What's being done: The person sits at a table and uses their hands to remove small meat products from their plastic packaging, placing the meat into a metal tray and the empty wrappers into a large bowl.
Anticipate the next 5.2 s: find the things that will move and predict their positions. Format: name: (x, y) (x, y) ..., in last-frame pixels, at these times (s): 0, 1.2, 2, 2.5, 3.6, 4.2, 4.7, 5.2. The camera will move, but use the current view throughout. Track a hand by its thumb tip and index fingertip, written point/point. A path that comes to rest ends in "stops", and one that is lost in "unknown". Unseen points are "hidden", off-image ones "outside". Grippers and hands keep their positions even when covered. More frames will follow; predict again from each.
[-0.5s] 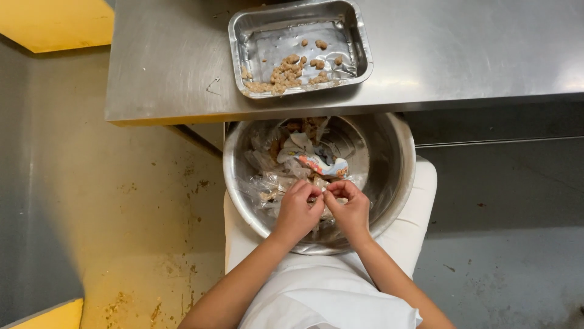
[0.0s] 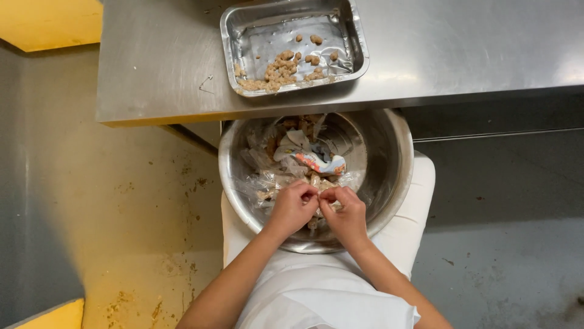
small sausage in clear plastic casing: (318, 200) (319, 164) (323, 175) (336, 162) (331, 171) (337, 155) (325, 170) (318, 172)
white and red printed wrapper: (318, 163) (321, 143) (283, 142) stops
left hand: (317, 199)/(319, 194) (314, 141)/(317, 141) (284, 98)/(292, 60) (341, 160)/(347, 162) (205, 114)/(213, 108) (328, 164)/(326, 167) (227, 87)/(222, 70) (318, 160)/(321, 168)
right hand: (320, 200)/(320, 198) (326, 172)/(320, 176) (314, 187)/(316, 180) (337, 176)/(330, 163) (330, 163)/(329, 168) (331, 154)/(329, 155) (328, 169)/(321, 179) (313, 186)/(320, 193)

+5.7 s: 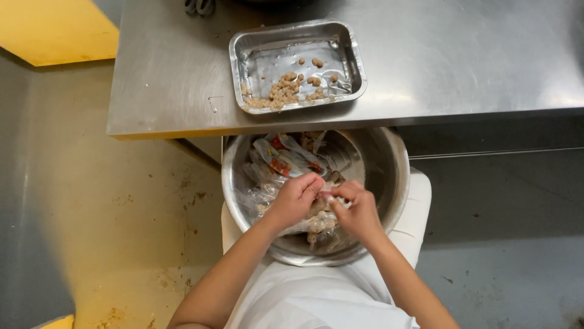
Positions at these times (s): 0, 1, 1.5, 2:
small sausage in clear plastic casing: (326, 194) (323, 204) (324, 208) (333, 216)
left hand: (323, 183)/(323, 193) (320, 207)/(318, 205) (320, 207)/(322, 204) (313, 170)/(314, 166)

